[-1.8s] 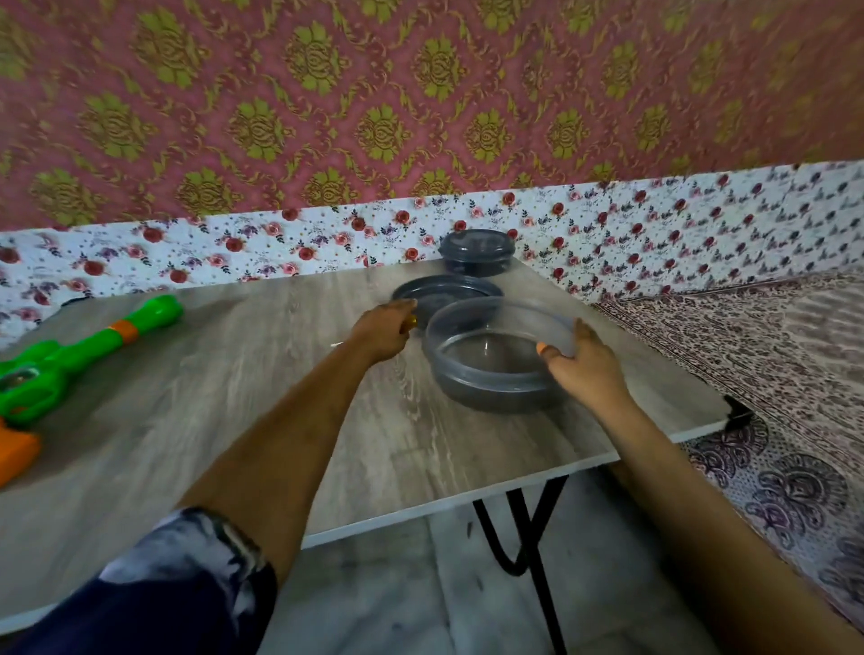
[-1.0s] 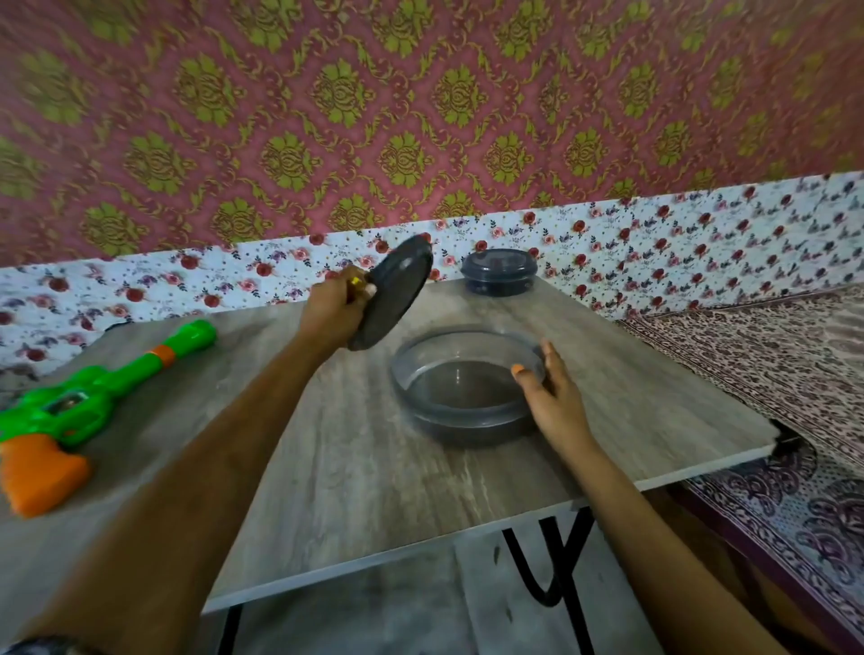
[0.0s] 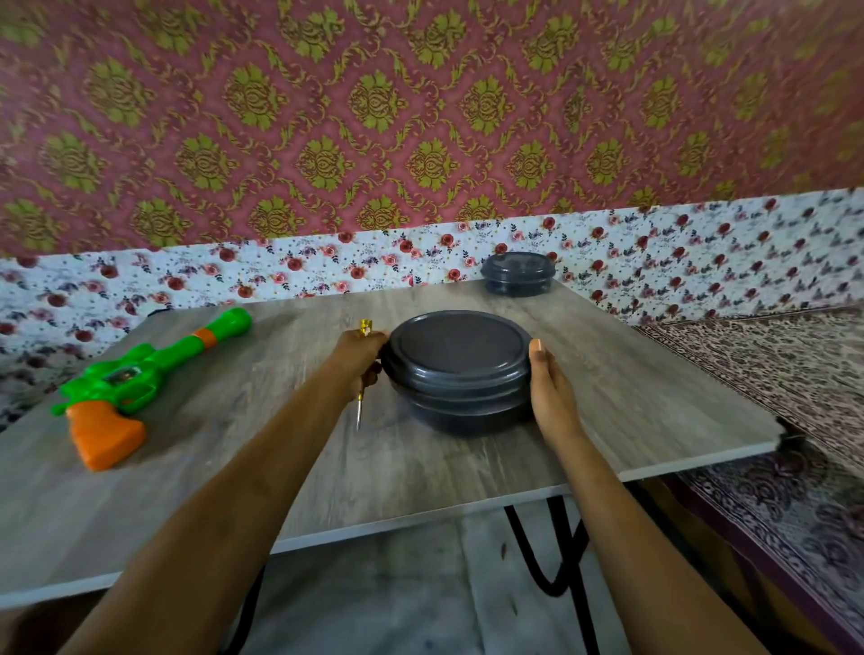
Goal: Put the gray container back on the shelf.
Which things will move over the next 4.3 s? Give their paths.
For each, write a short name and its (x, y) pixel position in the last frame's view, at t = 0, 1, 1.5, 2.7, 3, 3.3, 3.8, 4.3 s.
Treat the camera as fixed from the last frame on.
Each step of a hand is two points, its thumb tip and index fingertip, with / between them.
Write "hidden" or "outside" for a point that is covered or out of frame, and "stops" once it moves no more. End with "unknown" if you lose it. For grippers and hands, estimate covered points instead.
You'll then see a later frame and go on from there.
large translucent gray container: (462, 405) (464, 407) (463, 407) (412, 368) (404, 345) (398, 319) (407, 282) (430, 284)
large dark gray round lid: (458, 348) (464, 354) (463, 356) (411, 319) (403, 306) (399, 286) (410, 250) (428, 258)
yellow-handled screwdriver: (363, 367) (373, 372) (371, 369) (340, 354) (342, 333) (339, 311) (352, 280) (383, 281)
left hand: (387, 339)/(387, 347) (414, 334)/(401, 348) (413, 333)/(394, 349) (369, 312)/(364, 328) (364, 295)/(359, 309) (359, 273)/(356, 290) (367, 240)/(361, 264) (394, 251)/(387, 265)
right hand: (536, 338)/(533, 340) (520, 348)/(518, 359) (521, 349)/(518, 360) (456, 314)/(458, 320) (449, 285)/(445, 299) (462, 270)/(465, 283) (519, 248)/(519, 265) (527, 258)/(530, 282)

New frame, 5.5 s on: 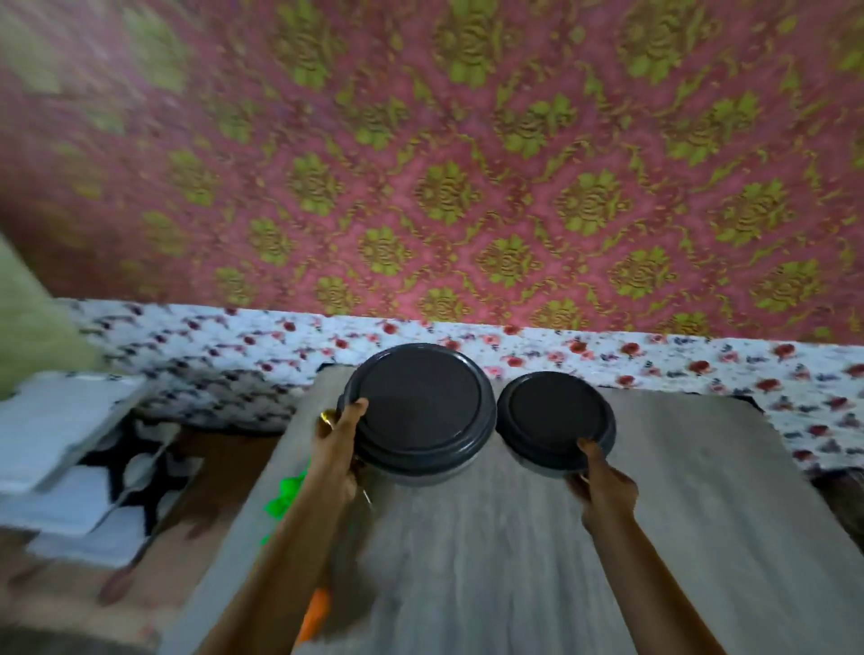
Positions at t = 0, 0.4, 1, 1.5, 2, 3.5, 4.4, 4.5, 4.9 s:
large translucent gray container: (421, 456) (266, 508) (49, 576) outside outside outside hidden hidden hidden
large dark gray round lid: (420, 402) (233, 454) outside outside outside outside outside stops
small gray lidded container: (555, 420) (410, 427) (237, 438) (82, 433) (46, 404) (28, 410) stops
yellow-handled screwdriver: (344, 452) (160, 531) outside outside outside outside outside outside outside
left hand: (366, 400)/(360, 411) (176, 458)/(172, 469) outside outside outside outside outside/(1, 496) outside/(3, 501) outside
right hand: (573, 441)/(581, 468) (425, 444)/(431, 466) (245, 445)/(257, 465) (59, 442)/(106, 451) (34, 403)/(71, 417) outside (59, 498)/(72, 487) (44, 508)/(54, 504) outside

